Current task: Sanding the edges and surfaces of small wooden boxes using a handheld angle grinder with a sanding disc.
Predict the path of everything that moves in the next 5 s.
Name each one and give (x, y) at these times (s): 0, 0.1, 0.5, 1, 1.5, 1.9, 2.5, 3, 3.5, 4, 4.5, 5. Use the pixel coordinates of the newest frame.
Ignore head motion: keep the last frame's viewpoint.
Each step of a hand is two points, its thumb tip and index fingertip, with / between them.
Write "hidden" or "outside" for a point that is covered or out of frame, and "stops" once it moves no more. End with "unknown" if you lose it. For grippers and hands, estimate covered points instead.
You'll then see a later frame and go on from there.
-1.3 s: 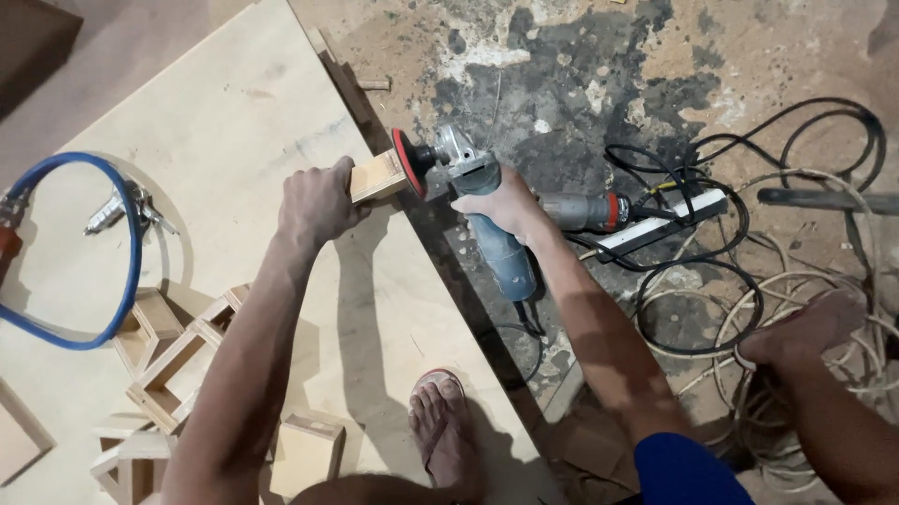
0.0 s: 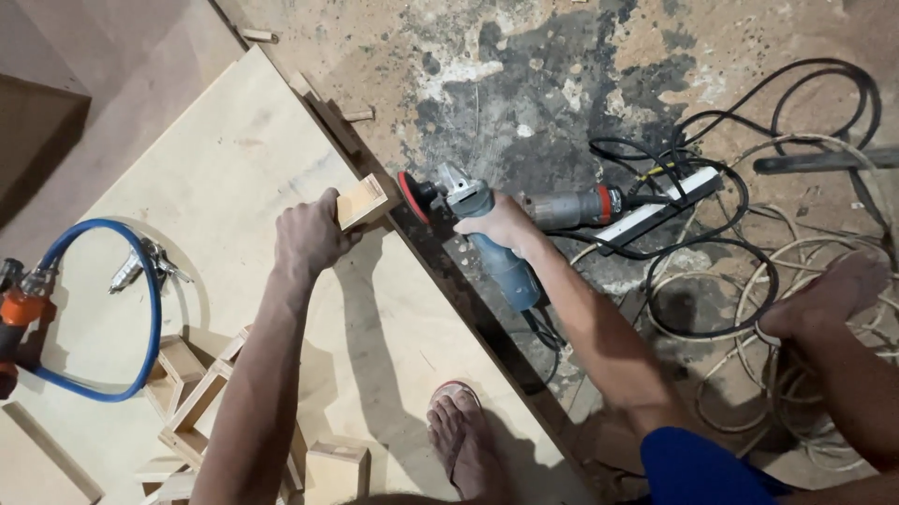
blue angle grinder with red sanding disc: (485, 233) (480, 235) (473, 225) (492, 237) (566, 265) (579, 270) (600, 277) (599, 284) (530, 258) (469, 233) (461, 227) (470, 229)
small plywood box: (357, 205) (358, 206) (360, 204) (356, 204) (376, 191) (353, 196) (369, 231) (346, 193) (349, 201) (342, 207) (344, 206) (350, 207)
left hand: (361, 239)/(332, 214) (361, 238)/(330, 214) (360, 238)/(330, 212) (362, 235)/(329, 212) (361, 235)/(334, 209) (340, 246)/(309, 228) (360, 225)/(355, 196) (326, 221)/(301, 188) (337, 234)/(320, 201) stops
right hand: (449, 230)/(461, 202) (445, 232)/(457, 203) (433, 226)/(448, 192) (453, 229)/(472, 207) (531, 264)/(547, 240) (542, 273)/(563, 253) (561, 271)/(583, 251) (563, 274)/(580, 250) (486, 251)/(506, 212) (426, 233)/(439, 196) (427, 226)/(431, 198) (427, 234)/(439, 194)

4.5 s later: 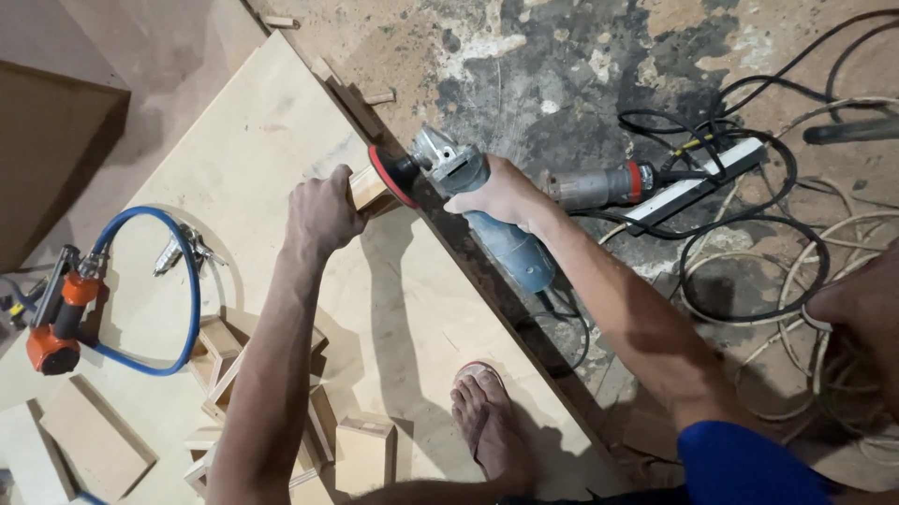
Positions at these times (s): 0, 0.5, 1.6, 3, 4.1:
blue angle grinder with red sanding disc: (483, 206) (492, 208) (488, 206) (489, 204) (533, 279)
small plywood box: (368, 189) (374, 190) (375, 190) (362, 196) (363, 239)
left hand: (362, 214)/(344, 189) (367, 215)/(348, 185) (368, 215)/(346, 190) (362, 220)/(343, 191) (512, 363)/(527, 351)
right hand: (448, 206)/(452, 178) (448, 214)/(460, 174) (449, 209)/(455, 175) (446, 204)/(466, 172) (529, 249)/(541, 249)

